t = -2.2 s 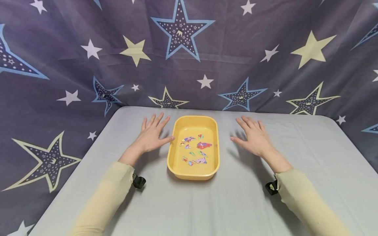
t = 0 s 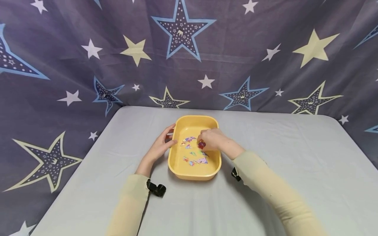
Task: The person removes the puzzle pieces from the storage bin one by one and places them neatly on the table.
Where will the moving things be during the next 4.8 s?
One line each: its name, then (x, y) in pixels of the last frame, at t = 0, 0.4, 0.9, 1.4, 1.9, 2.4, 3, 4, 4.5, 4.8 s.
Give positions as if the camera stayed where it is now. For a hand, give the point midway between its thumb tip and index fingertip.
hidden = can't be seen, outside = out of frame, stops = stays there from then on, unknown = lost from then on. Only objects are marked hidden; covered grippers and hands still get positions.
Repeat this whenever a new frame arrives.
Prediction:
large red and purple puzzle piece: (202, 145) (202, 145) (200, 142) (202, 138) (211, 127) (219, 123) (231, 121) (236, 127) (235, 130) (234, 131)
right hand: (197, 147) (197, 148) (195, 145) (195, 137) (204, 128) (211, 124) (224, 122) (229, 127) (229, 130) (228, 131)

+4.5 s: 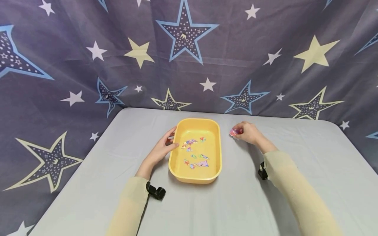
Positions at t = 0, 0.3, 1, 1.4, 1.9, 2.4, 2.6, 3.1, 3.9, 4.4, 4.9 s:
right hand: (229, 133) (229, 134) (229, 132) (223, 129) (208, 131) (197, 143) (194, 145) (189, 143) (194, 141) stops

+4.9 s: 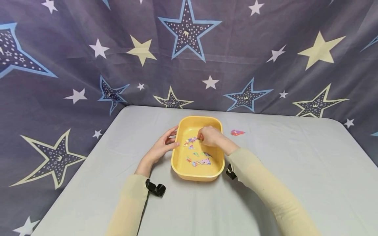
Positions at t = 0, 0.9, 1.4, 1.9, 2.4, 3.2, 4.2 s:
small red and green puzzle piece: (201, 138) (201, 137) (208, 132) (219, 129) (232, 128) (243, 130) (251, 132)
right hand: (197, 140) (196, 136) (204, 131) (215, 128) (228, 127) (239, 129) (246, 131)

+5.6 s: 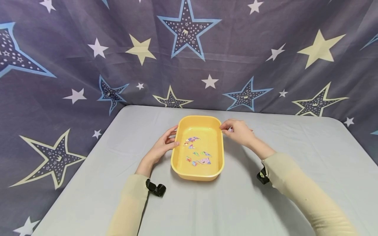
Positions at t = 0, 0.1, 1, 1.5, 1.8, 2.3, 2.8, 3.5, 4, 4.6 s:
small orange puzzle piece: (189, 159) (189, 159) (189, 159) (189, 159) (188, 159) (188, 159) (187, 155) (190, 151) (193, 146) (211, 133)
right hand: (217, 129) (217, 130) (192, 144) (184, 156) (184, 158) (185, 160) (184, 156) (188, 152) (191, 146) (209, 133)

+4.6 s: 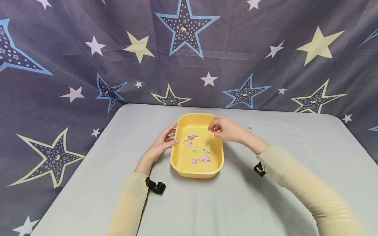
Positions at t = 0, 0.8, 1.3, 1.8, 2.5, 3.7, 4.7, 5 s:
small orange puzzle piece: (210, 131) (234, 127) (248, 125) (252, 127) (259, 129) hidden (260, 129) (260, 129)
right hand: (208, 131) (231, 127) (245, 125) (250, 126) (255, 128) (245, 126) (217, 130) (211, 133)

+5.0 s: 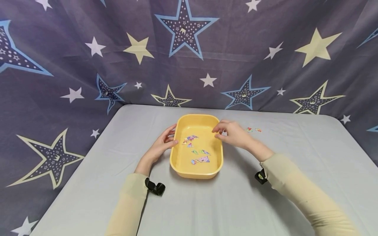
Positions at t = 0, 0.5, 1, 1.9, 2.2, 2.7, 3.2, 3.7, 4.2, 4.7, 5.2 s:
small blue and purple puzzle piece: (193, 162) (193, 162) (193, 162) (194, 162) (195, 163) (194, 161) (193, 158) (195, 154) (203, 146) (218, 134) (229, 132)
right hand: (210, 134) (198, 144) (191, 152) (190, 163) (191, 163) (190, 161) (190, 158) (192, 155) (200, 146) (214, 135) (225, 131)

